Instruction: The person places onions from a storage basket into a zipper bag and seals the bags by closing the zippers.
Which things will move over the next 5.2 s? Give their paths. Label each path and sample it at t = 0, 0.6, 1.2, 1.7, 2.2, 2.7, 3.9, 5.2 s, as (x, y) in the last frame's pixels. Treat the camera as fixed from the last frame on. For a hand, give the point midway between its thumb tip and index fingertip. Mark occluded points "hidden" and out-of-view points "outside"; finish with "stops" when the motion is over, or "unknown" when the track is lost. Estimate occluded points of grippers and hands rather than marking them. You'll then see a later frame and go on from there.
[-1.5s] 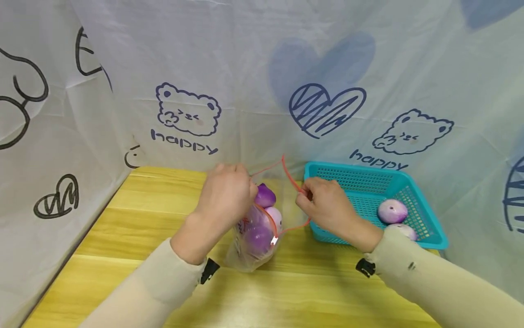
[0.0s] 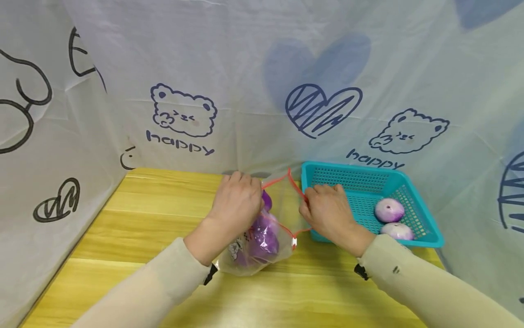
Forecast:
purple and white onion: (398, 233) (398, 233) (398, 233) (398, 233) (398, 233) (380, 222) (366, 213) (340, 194)
right hand: (304, 202) (310, 198) (363, 201) (394, 208) (393, 213) (373, 213) (362, 212) (338, 194)

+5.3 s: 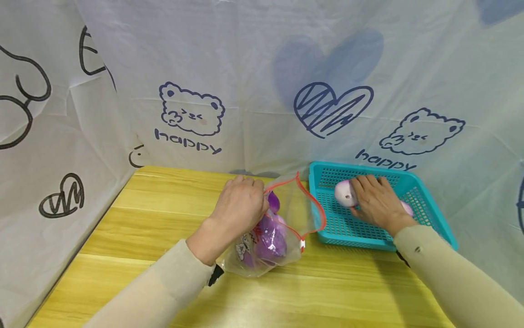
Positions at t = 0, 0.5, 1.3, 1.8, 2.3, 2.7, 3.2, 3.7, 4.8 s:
purple and white onion: (348, 193) (337, 179) (296, 191) (288, 214) (286, 218) (283, 219) (282, 221) (292, 223) (292, 223)
left hand: (257, 198) (257, 195) (255, 191) (253, 190) (254, 191) (249, 190) (255, 190) stops
right hand: (345, 193) (337, 180) (300, 192) (289, 212) (286, 213) (305, 196) (304, 192) (310, 193) (361, 183)

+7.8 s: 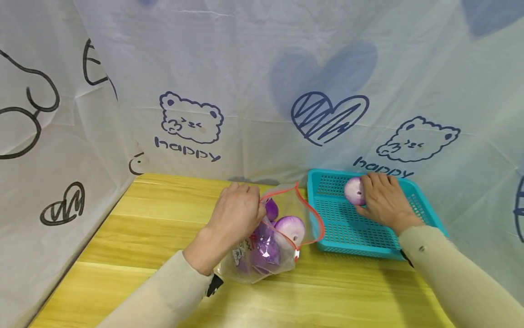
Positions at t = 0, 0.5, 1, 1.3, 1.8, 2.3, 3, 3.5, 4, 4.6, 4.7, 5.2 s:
clear zipper bag with red seal: (267, 238) (266, 237) (265, 237) (262, 239) (260, 239) (258, 236) (265, 233) (262, 235) (262, 232) (261, 247) (262, 251) (264, 251)
purple and white onion: (289, 232) (289, 232) (289, 232) (289, 232) (285, 232) (281, 232) (276, 217) (270, 222) (286, 213) (286, 229) stops
purple and white onion: (357, 191) (342, 183) (318, 180) (292, 201) (273, 206) (252, 223) hidden hidden hidden hidden hidden hidden
left hand: (255, 203) (253, 200) (253, 199) (253, 197) (250, 195) (240, 193) (233, 187) (228, 184) (203, 193) (202, 214) (203, 218) (209, 220)
right hand: (353, 192) (340, 184) (316, 183) (292, 202) (275, 207) (309, 216) (281, 184) (290, 205) (317, 214) (318, 221) (319, 224) (311, 227)

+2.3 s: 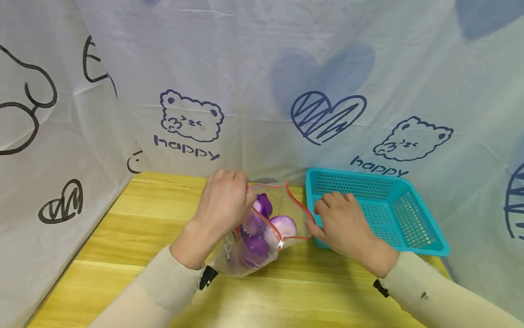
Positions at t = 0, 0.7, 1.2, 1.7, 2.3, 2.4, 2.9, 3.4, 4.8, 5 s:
clear zipper bag with red seal: (259, 233) (265, 230) (263, 232) (263, 229) (262, 244) stops
purple and white onion: (282, 229) (276, 213) (271, 219) (287, 210) (287, 225) (285, 230) (286, 228) (287, 226) (283, 229) (282, 228)
left hand: (241, 191) (235, 185) (229, 182) (205, 191) (204, 212) (205, 215) (211, 217) (210, 209) (206, 212) (205, 208)
right hand: (308, 213) (282, 182) (290, 203) (317, 211) (318, 218) (318, 221) (311, 224) (316, 221) (320, 234) (318, 233)

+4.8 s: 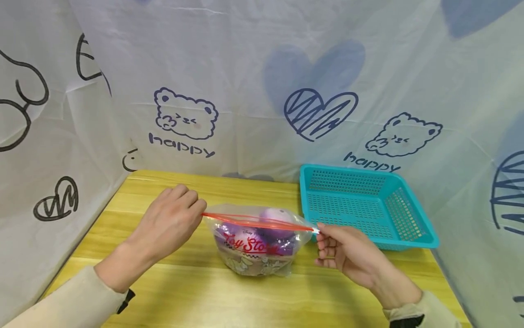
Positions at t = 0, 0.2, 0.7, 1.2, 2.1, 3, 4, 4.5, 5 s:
clear zipper bag with red seal: (258, 241) (256, 241) (251, 236) (251, 235) (248, 235) (250, 233) (244, 231) stops
purple and white onion: (277, 224) (275, 223) (271, 218) (270, 217) (267, 215) (268, 214) (268, 214) (269, 210) (266, 205)
left hand: (200, 208) (200, 204) (193, 202) (194, 202) (191, 197) (229, 224) (299, 221) (300, 221) (296, 213)
right hand: (312, 228) (310, 227) (306, 216) (305, 215) (300, 217) (302, 216) (303, 222) (304, 224) (301, 214)

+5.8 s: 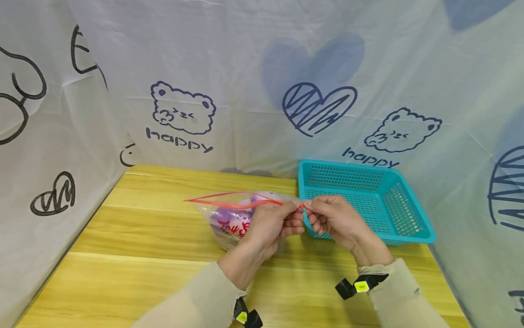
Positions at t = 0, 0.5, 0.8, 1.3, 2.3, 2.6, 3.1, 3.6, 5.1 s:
clear zipper bag with red seal: (245, 222) (246, 221) (248, 221) (249, 222) (256, 224) (258, 222) stops
purple and white onion: (266, 200) (269, 198) (270, 198) (272, 198) (275, 205) stops
left hand: (297, 205) (288, 201) (289, 203) (291, 203) (270, 205) (268, 203) (272, 202) (262, 197) (248, 194)
right hand: (302, 207) (301, 200) (300, 204) (304, 203) (305, 205) (308, 207) (310, 202) (310, 199) (315, 200)

